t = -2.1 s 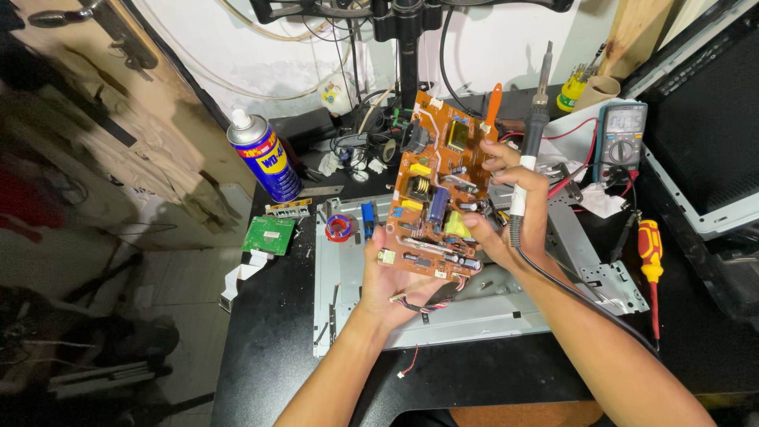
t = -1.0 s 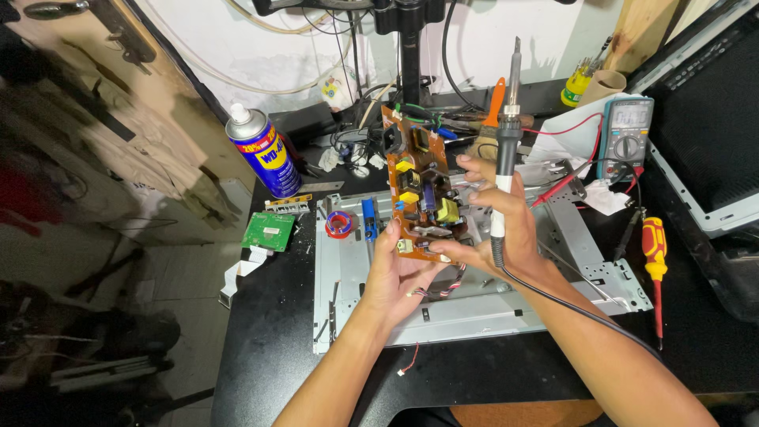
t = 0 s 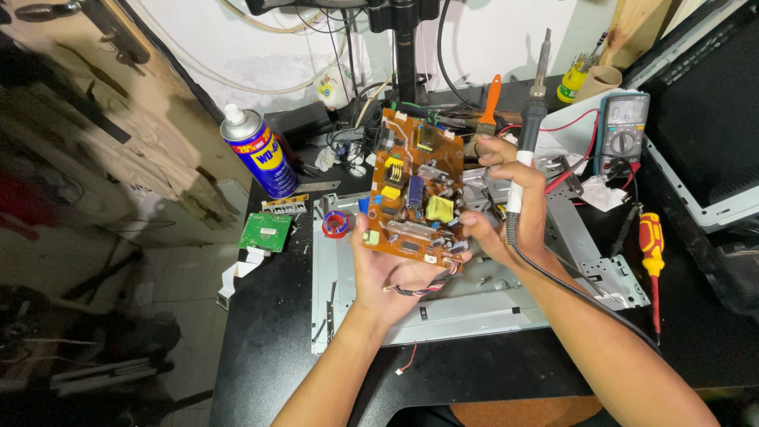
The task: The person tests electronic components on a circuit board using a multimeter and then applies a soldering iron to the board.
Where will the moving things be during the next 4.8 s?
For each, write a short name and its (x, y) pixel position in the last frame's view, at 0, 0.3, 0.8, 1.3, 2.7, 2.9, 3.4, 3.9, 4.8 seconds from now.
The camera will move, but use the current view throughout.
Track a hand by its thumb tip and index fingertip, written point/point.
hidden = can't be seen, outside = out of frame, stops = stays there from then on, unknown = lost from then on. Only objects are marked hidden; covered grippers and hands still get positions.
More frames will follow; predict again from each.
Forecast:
large orange and green circuit board: (417, 187) (417, 186) (418, 185) (431, 178) (449, 194) (448, 188) (447, 184) (456, 185) (442, 181)
soldering iron with white-taped handle: (528, 140) (523, 158) (531, 143) (536, 141) (584, 137) (570, 129) (534, 142) stops
left hand: (353, 214)/(431, 199) (421, 236)/(400, 192) (384, 220)/(423, 203) (347, 212)/(430, 191) (363, 228)/(452, 209) (391, 241)/(439, 201) (467, 260)/(401, 190) (407, 219)/(395, 193) (401, 222)/(396, 197)
right hand: (460, 209)/(499, 171) (454, 242)/(491, 190) (472, 205)/(500, 172) (462, 207)/(505, 173) (518, 183)/(545, 167) (511, 170)/(538, 156) (499, 177)/(525, 165) (521, 149)/(544, 145) (506, 161)/(534, 155)

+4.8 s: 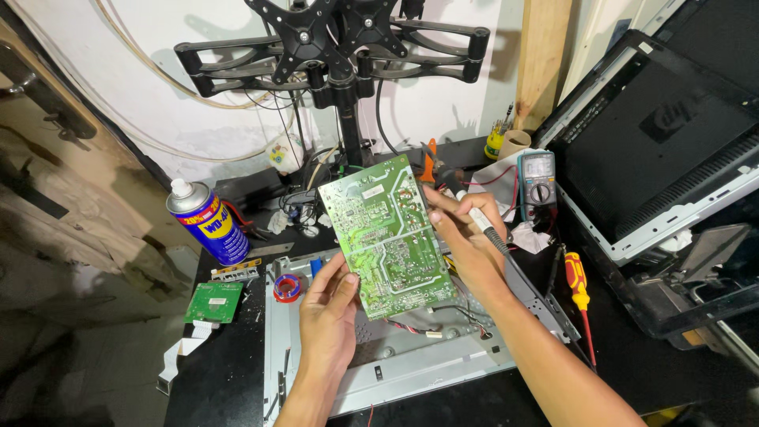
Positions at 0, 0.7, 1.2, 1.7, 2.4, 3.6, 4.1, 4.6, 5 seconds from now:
large orange and green circuit board: (387, 237) (380, 230) (377, 235) (375, 253) (379, 227) (378, 254) stops
soldering iron with white-taped handle: (460, 195) (451, 190) (449, 199) (411, 223) (440, 200) (428, 207) (450, 197) (461, 207) (466, 206)
red solder wire spool: (287, 287) (287, 287) (287, 287) (287, 287) (287, 287) (287, 287) (287, 287) (290, 283) (341, 262)
left hand: (352, 279)/(346, 254) (347, 276)/(337, 250) (387, 293)/(329, 245) (364, 295)/(357, 246) (369, 282)/(328, 242) (351, 271)/(331, 250) (299, 274)/(293, 248) (297, 293)/(290, 266) (337, 272)/(339, 238)
right hand: (440, 216)/(462, 210) (430, 221)/(452, 212) (431, 223)/(453, 218) (407, 252)/(414, 251) (420, 224)/(436, 221) (414, 226)/(421, 221) (453, 205)/(446, 194) (468, 206)/(455, 198) (457, 214)/(451, 201)

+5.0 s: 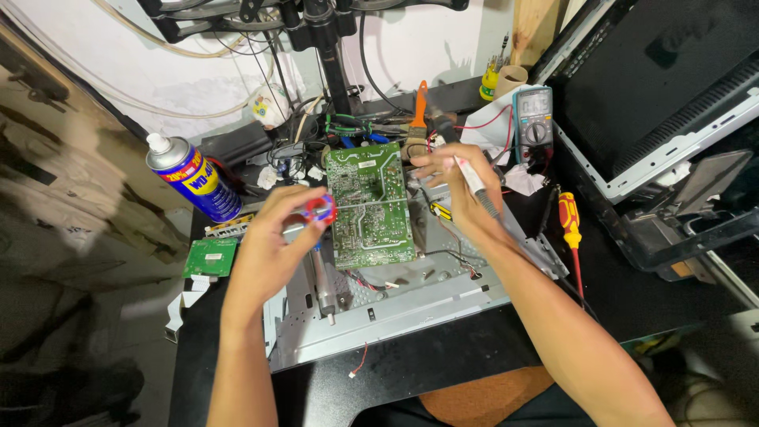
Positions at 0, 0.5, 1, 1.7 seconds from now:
soldering iron with white-taped handle: (455, 149) (430, 175) (428, 166) (437, 162)
red solder wire spool: (320, 210) (378, 201) (359, 222) (329, 220)
left hand: (322, 223)/(322, 188) (378, 216)/(378, 203) (355, 236)/(354, 231) (325, 232)/(339, 202)
right hand: (446, 158)/(440, 145) (402, 206)/(418, 188) (408, 197)/(417, 187) (420, 194)/(424, 184)

